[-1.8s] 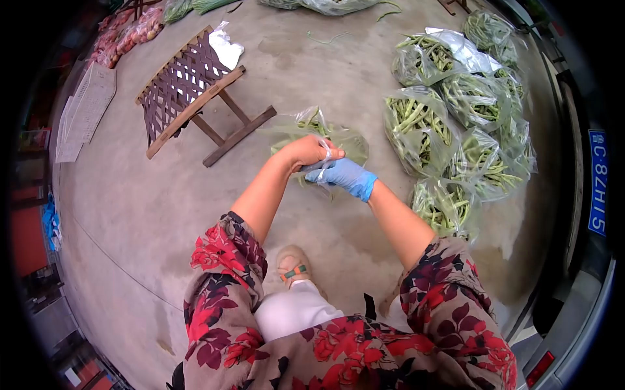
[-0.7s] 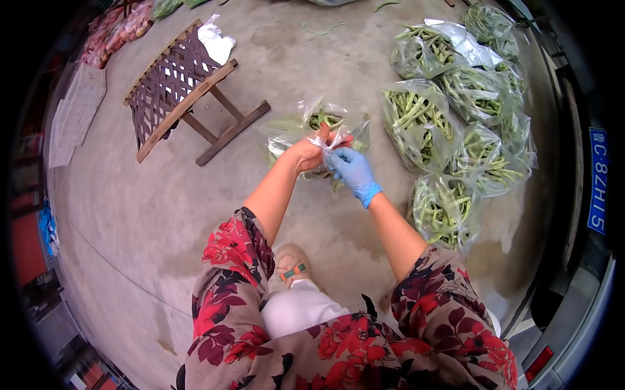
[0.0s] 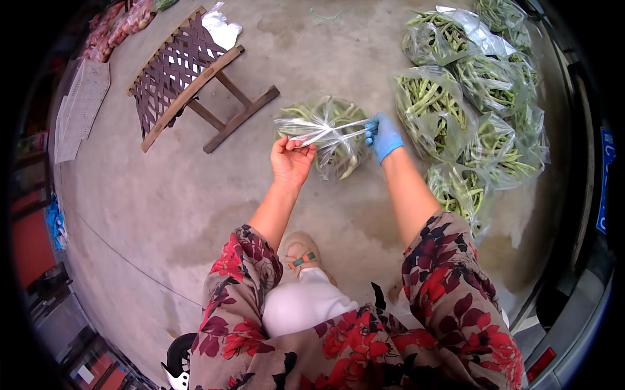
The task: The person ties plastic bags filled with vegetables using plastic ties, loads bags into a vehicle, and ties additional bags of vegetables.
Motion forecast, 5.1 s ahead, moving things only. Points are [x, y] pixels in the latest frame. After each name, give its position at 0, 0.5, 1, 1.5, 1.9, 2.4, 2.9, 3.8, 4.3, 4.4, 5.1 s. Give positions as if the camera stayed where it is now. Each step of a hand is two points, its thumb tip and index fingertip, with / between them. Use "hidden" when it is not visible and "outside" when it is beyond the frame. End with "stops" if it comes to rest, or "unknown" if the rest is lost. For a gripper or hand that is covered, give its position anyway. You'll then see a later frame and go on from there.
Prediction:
clear plastic bag of green beans: [325, 135] [324, 136] [326, 136] [323, 119] [334, 102] stops
clear plastic bag of green beans: [432, 111] [432, 111] [432, 111] [432, 111] [432, 111] [427, 123] [265, 192] [247, 170] [245, 169] [247, 169] [252, 164]
left hand: [285, 138]/[287, 150] [304, 146]/[317, 131] [309, 140]/[308, 141] [298, 93]/[302, 92] [385, 123]/[377, 88] [394, 180]/[398, 174] [198, 217]/[190, 218] [213, 188]/[216, 185] [200, 182]/[205, 171] [206, 177]/[214, 165] [266, 171]/[268, 173]
right hand: [373, 118]/[369, 122] [363, 131]/[354, 137] [355, 132]/[358, 142] [365, 77]/[352, 79] [437, 70]/[443, 50] [469, 68]/[456, 74] [321, 141]/[302, 153] [279, 167]/[265, 172] [279, 162]/[268, 159] [277, 164]/[266, 161] [243, 191]/[245, 191]

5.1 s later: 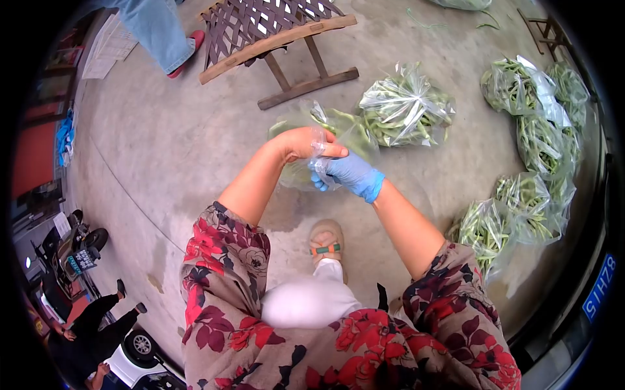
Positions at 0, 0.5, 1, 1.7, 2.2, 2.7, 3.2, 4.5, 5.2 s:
clear plastic bag of green beans: [324, 138] [322, 145] [323, 148] [330, 148] [324, 157] [319, 156] [325, 157] [345, 126] [380, 107]
clear plastic bag of green beans: [480, 235] [480, 235] [480, 235] [480, 235] [480, 235] [480, 235] [480, 235] [480, 235] [492, 243]
left hand: [345, 152]/[339, 154] [318, 136]/[321, 138] [323, 141]/[322, 148] [334, 155]/[337, 161] [319, 168]/[319, 165] [289, 148]/[287, 162] [322, 172]/[323, 143] [311, 119]/[312, 121] [507, 259]/[509, 244]
right hand: [314, 164]/[312, 165] [330, 152]/[331, 155] [319, 177]/[309, 174] [310, 176]/[308, 178] [348, 155]/[340, 160] [346, 147]/[354, 154] [353, 160]/[338, 166] [367, 131]/[372, 137] [503, 270]/[510, 271]

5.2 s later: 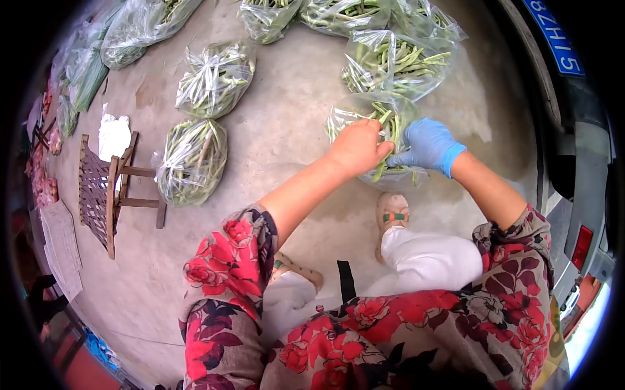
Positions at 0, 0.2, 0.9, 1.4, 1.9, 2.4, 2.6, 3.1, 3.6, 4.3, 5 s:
clear plastic bag of green beans: [376, 136] [381, 131] [303, 112] [272, 110] [288, 112] [284, 111] [294, 110] [292, 113] [306, 110] [296, 105] [282, 118]
left hand: [383, 141]/[371, 126] [391, 168]/[385, 154] [254, 121]/[271, 117] [298, 104]/[304, 116] [273, 118]/[283, 115] [260, 112]/[268, 120] [276, 125]/[274, 134] [262, 110]/[264, 119] [282, 126]/[287, 118] [308, 128]/[308, 121] [291, 140]/[285, 126]
right hand: [394, 153]/[413, 142] [400, 163]/[407, 158] [367, 62]/[340, 70] [294, 130]/[292, 137] [313, 95]/[312, 99] [298, 91]/[297, 98] [297, 91]/[308, 95] [309, 91]/[321, 99] [320, 86]/[327, 90] [304, 114]/[309, 124] [311, 125]/[312, 118]

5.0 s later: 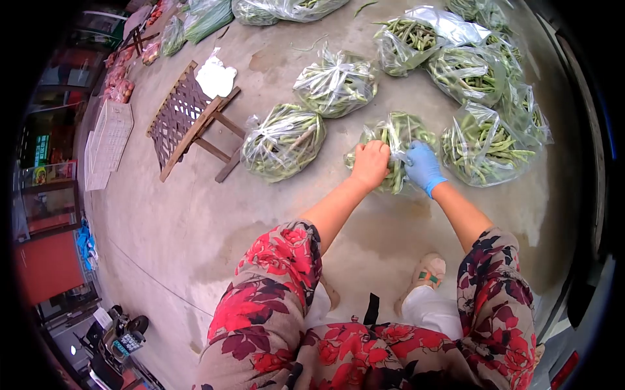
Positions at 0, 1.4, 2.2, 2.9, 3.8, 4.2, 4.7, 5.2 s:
clear plastic bag of green beans: [393, 149] [261, 209] stops
clear plastic bag of green beans: [487, 147] [482, 149] [491, 143] [411, 154] [403, 159] [399, 155] [399, 157] [402, 160]
left hand: [386, 170]/[387, 156] [447, 159]/[445, 143] [492, 123]/[487, 123] [401, 126]/[404, 127] [403, 162]/[408, 160] [394, 149]/[394, 150] [401, 162]/[396, 158] [383, 135]/[385, 146]
right hand: [406, 166]/[409, 159] [528, 141]/[549, 151] [544, 128]/[536, 122] [443, 128]/[421, 108] [419, 177]/[411, 171] [429, 150]/[423, 151] [418, 152]/[423, 157] [425, 154]/[434, 162]

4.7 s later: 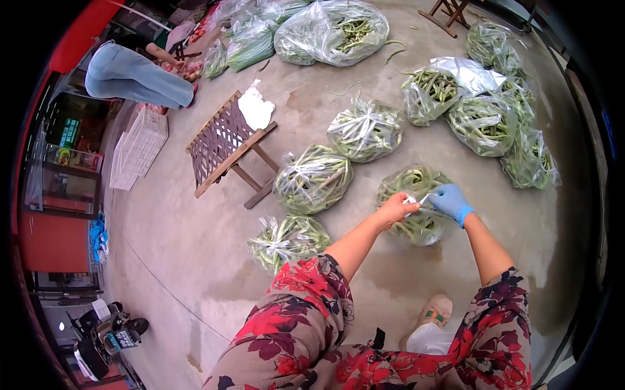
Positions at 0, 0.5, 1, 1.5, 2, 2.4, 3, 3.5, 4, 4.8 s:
clear plastic bag of green beans: [417, 203] [419, 205] [419, 201] [418, 200] [417, 203] [392, 207] [396, 203] stops
clear plastic bag of green beans: [430, 95] [430, 95] [430, 95] [430, 95] [430, 95] [430, 95] [430, 95] [424, 97] [431, 86] [419, 56]
left hand: [418, 207]/[413, 203] [403, 182]/[404, 192] [399, 188]/[402, 187] [430, 211]/[433, 196] [411, 193]/[410, 196] [391, 188]/[386, 189] [390, 122]/[392, 123] [415, 81]/[414, 100] [417, 60]/[422, 64] [381, 37]/[387, 36]
right hand: [433, 198]/[437, 203] [439, 200]/[447, 207] [447, 185]/[448, 193] [427, 198]/[427, 208] [449, 193]/[452, 196] [412, 183]/[415, 185] [439, 101]/[447, 108] [408, 69]/[407, 65] [440, 81]/[432, 75] [466, 31]/[453, 28]

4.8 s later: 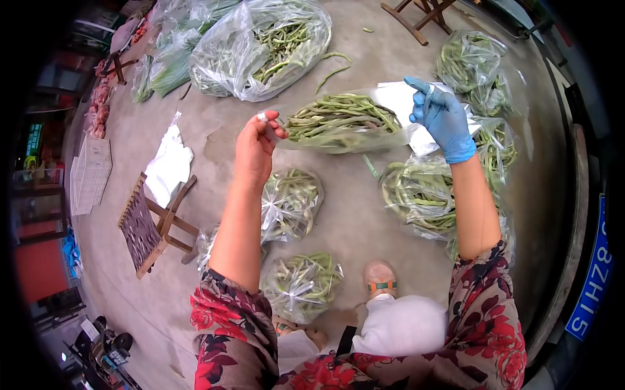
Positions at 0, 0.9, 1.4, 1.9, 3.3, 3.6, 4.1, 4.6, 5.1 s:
clear plastic bag of green beans: [342, 123] [345, 140] [345, 143] [350, 140] [290, 113] stops
clear plastic bag of green beans: [422, 195] [422, 195] [422, 195] [422, 195] [422, 195] [428, 192] [392, 172] [370, 164] [366, 169]
left hand: [266, 125]/[278, 117] [335, 151]/[338, 151] [329, 153]/[328, 157] [331, 148]/[337, 137] [332, 134]/[326, 123] [439, 221]/[438, 207] [335, 173]/[347, 161] [380, 176]/[378, 185] [337, 180]/[341, 186]
right hand: [430, 95]/[407, 84] [361, 152]/[358, 155] [364, 150]/[369, 157] [383, 130]/[370, 128] [371, 132]/[366, 125] [469, 212]/[484, 206] [474, 156]/[456, 137] [364, 200]/[360, 200] [399, 167]/[398, 175]

